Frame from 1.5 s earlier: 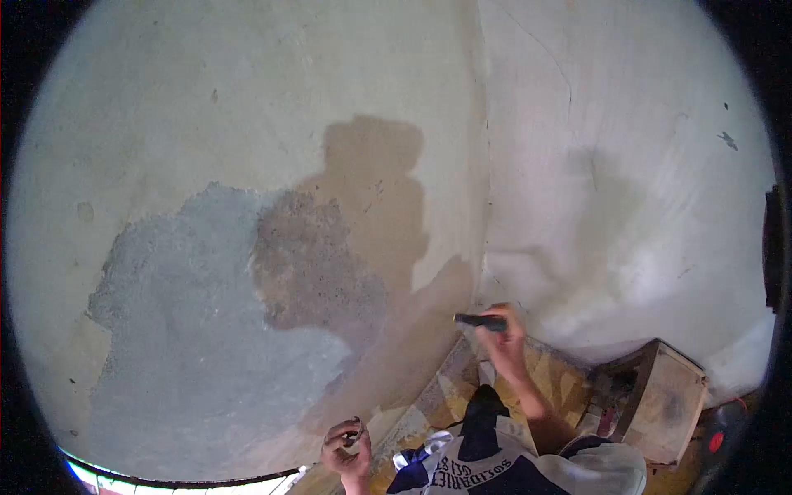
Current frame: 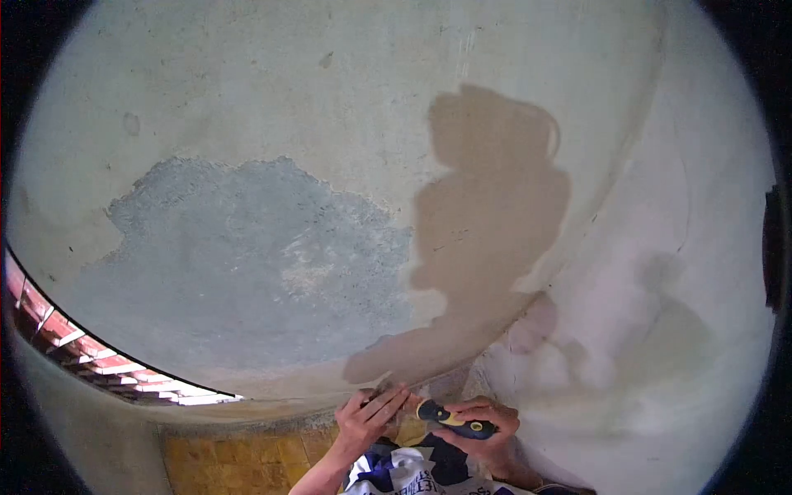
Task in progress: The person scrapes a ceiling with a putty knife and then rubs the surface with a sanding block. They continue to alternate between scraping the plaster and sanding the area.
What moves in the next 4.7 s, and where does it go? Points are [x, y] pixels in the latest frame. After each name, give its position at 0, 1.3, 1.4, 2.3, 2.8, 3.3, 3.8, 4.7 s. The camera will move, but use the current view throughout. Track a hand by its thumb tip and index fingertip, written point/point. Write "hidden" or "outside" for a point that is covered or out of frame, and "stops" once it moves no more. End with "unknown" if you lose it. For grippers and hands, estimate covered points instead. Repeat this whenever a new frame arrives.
putty knife with black and yellow handle: [431, 411] [383, 359] [364, 352] [408, 364] [380, 355] [385, 353] [369, 382] [390, 432]
folded gray sandpaper pad: [374, 395] hidden hidden hidden hidden [249, 444] [200, 399] hidden
left hand: [394, 415]/[404, 393] [229, 387]/[222, 375] [233, 384]/[225, 373] [232, 389]/[223, 383] [228, 388]/[223, 384] [232, 385]/[225, 383] [222, 394]/[220, 386] [286, 427]/[284, 418]
right hand: [435, 435]/[456, 418] [355, 381]/[359, 377] [343, 390]/[344, 381] [427, 466]/[421, 407] [365, 380]/[386, 364] [379, 368]/[394, 347] [362, 386]/[384, 368] [368, 416]/[383, 417]

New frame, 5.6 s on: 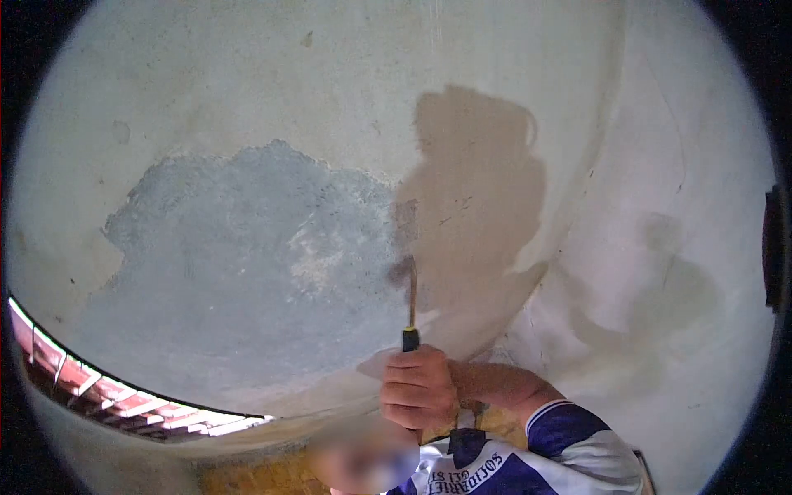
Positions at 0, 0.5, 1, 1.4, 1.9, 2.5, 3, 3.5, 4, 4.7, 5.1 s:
putty knife with black and yellow handle: [411, 335] [410, 354] [409, 408] [398, 335] [422, 308] [525, 360] [541, 355] [527, 337] [558, 288] [463, 376] [441, 387]
folded gray sandpaper pad: hidden hidden hidden hidden [345, 429] [369, 267] [487, 325] [475, 366] [425, 396] [434, 453] [457, 449]
left hand: [373, 453]/[362, 451] [401, 464]/[381, 457] [379, 456]/[363, 449] [352, 450]/[319, 437] [347, 429]/[324, 425] [393, 295]/[392, 258] [482, 351]/[503, 332] [472, 372]/[480, 364] [425, 409]/[426, 395] [434, 434]/[434, 422] [449, 428]/[446, 426]
right hand: [385, 420]/[406, 408] [399, 431]/[420, 416] [397, 471]/[409, 445] [377, 434]/[378, 407] [396, 412]/[406, 383] [535, 344]/[524, 360] [546, 338]/[545, 356] [519, 343]/[528, 333] [546, 323]/[561, 296] [469, 397]/[470, 366] [443, 395]/[441, 381]

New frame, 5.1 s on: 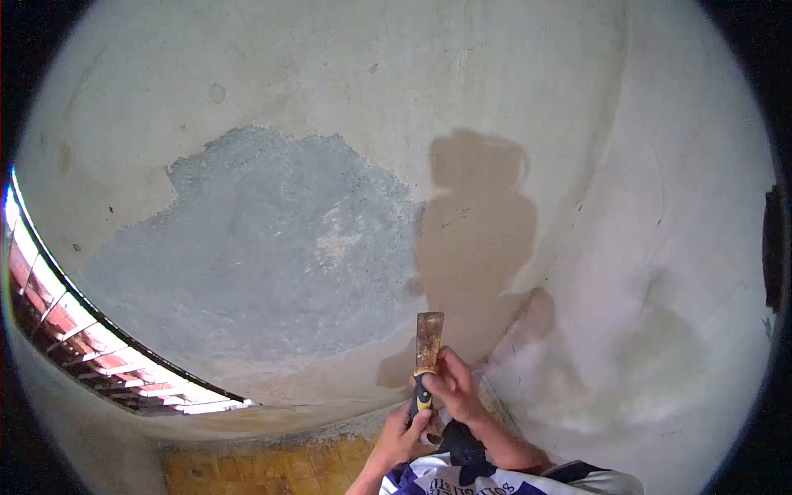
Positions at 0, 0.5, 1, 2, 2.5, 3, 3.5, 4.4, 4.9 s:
putty knife with black and yellow handle: [424, 375] [403, 292] [403, 277] [407, 282] [404, 282] [401, 287] [401, 273] [387, 294] [398, 281]
folded gray sandpaper pad: [432, 438] [427, 377] [424, 371] [421, 369] [414, 368] [410, 372] [400, 359] [385, 382] [395, 369]
left hand: [427, 415]/[424, 416] [411, 342]/[409, 349] [406, 325]/[396, 339] [408, 329]/[398, 345] [403, 327]/[393, 341] [400, 330]/[392, 344] [391, 313]/[371, 334] [383, 331]/[365, 358] [391, 322]/[363, 345]
right hand: [426, 378]/[425, 367] [413, 234]/[403, 262] [420, 207]/[403, 243] [426, 212]/[402, 241] [425, 216]/[400, 243] [425, 220]/[402, 245] [439, 215]/[405, 233] [419, 237]/[389, 259] [433, 228]/[399, 246]

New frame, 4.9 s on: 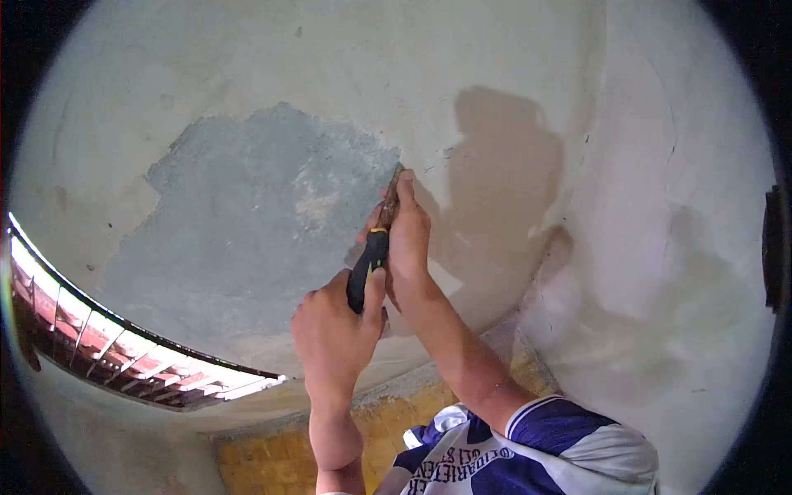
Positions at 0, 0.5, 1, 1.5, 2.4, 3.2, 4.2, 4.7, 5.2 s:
putty knife with black and yellow handle: [379, 233] [366, 236] [414, 196] [393, 318] [369, 305] [379, 304] [366, 298] [371, 278] [373, 280]
folded gray sandpaper pad: [385, 324] [376, 333] hidden hidden [374, 409] [376, 415] [375, 432] [377, 416] [381, 422]
left hand: [373, 275]/[352, 302] [360, 278]/[341, 312] [403, 242]/[380, 267] [384, 361]/[360, 373] [366, 390]/[368, 390] [363, 386]/[372, 393] [359, 410]/[372, 416] [386, 409]/[376, 407] [386, 416]/[377, 414]
right hand: [410, 173]/[379, 197] [404, 172]/[373, 195] [444, 149]/[414, 169] [389, 362]/[369, 346] [332, 380]/[345, 366] [373, 372]/[378, 363] [360, 386]/[362, 372] [359, 357]/[366, 342] [365, 392]/[369, 379]

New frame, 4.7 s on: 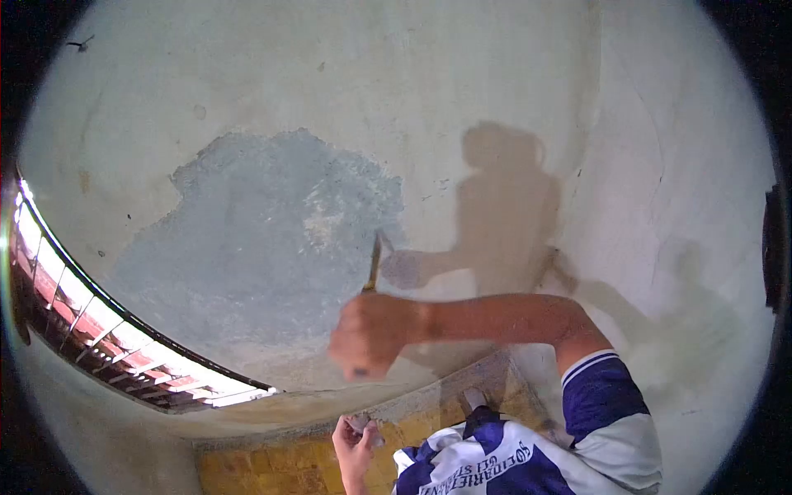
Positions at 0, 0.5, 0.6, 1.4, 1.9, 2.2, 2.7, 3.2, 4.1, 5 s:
putty knife with black and yellow handle: [369, 292] [370, 294] [365, 334] [373, 336] [364, 358] [367, 366] [415, 264] [383, 351] [389, 331] [404, 306]
folded gray sandpaper pad: [365, 428] [368, 434] [365, 438] [365, 429] [350, 428] [342, 428] [360, 422] [363, 422] stops
left hand: [374, 421]/[364, 419] [374, 428]/[365, 426] [370, 429]/[361, 427] [368, 420]/[357, 420] [361, 422]/[352, 423] [359, 426]/[349, 424] [365, 420]/[356, 417] [374, 419]/[363, 414] stops
right hand: [352, 364]/[360, 350] [356, 397]/[360, 384] [363, 406]/[367, 393] [369, 402]/[374, 390] [366, 423]/[370, 410] [375, 446]/[377, 426] [382, 346]/[391, 328] [380, 412]/[384, 389] [384, 406]/[383, 394] [392, 366]/[393, 351]

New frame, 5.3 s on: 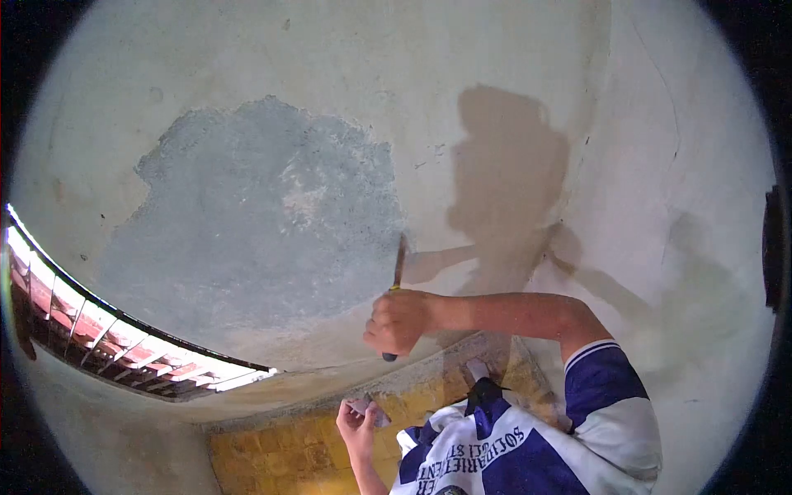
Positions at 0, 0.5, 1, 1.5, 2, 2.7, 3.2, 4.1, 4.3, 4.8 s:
putty knife with black and yellow handle: [395, 288] [392, 299] [390, 340] [407, 269] [387, 311] [392, 277] [386, 292] [376, 297] [381, 297] [387, 237]
folded gray sandpaper pad: [368, 410] [362, 412] [361, 413] [362, 412] [365, 407] [366, 409] [373, 409] [364, 405] [359, 403] [355, 397]
left hand: [373, 406]/[364, 403] [367, 408]/[357, 405] [367, 409]/[357, 408] [365, 408]/[356, 407] [371, 405]/[363, 401] [374, 405]/[364, 403] [380, 404]/[371, 401] [369, 400]/[361, 397] [367, 397]/[359, 394] [359, 393]/[352, 390]
right hand: [387, 353]/[386, 340] [393, 350]/[392, 335] [395, 393]/[394, 380] [388, 335]/[393, 323] [383, 345]/[385, 332] [380, 347]/[385, 338] [382, 353]/[383, 342] [372, 375]/[374, 357] [381, 373]/[376, 357] [356, 321]/[361, 304]

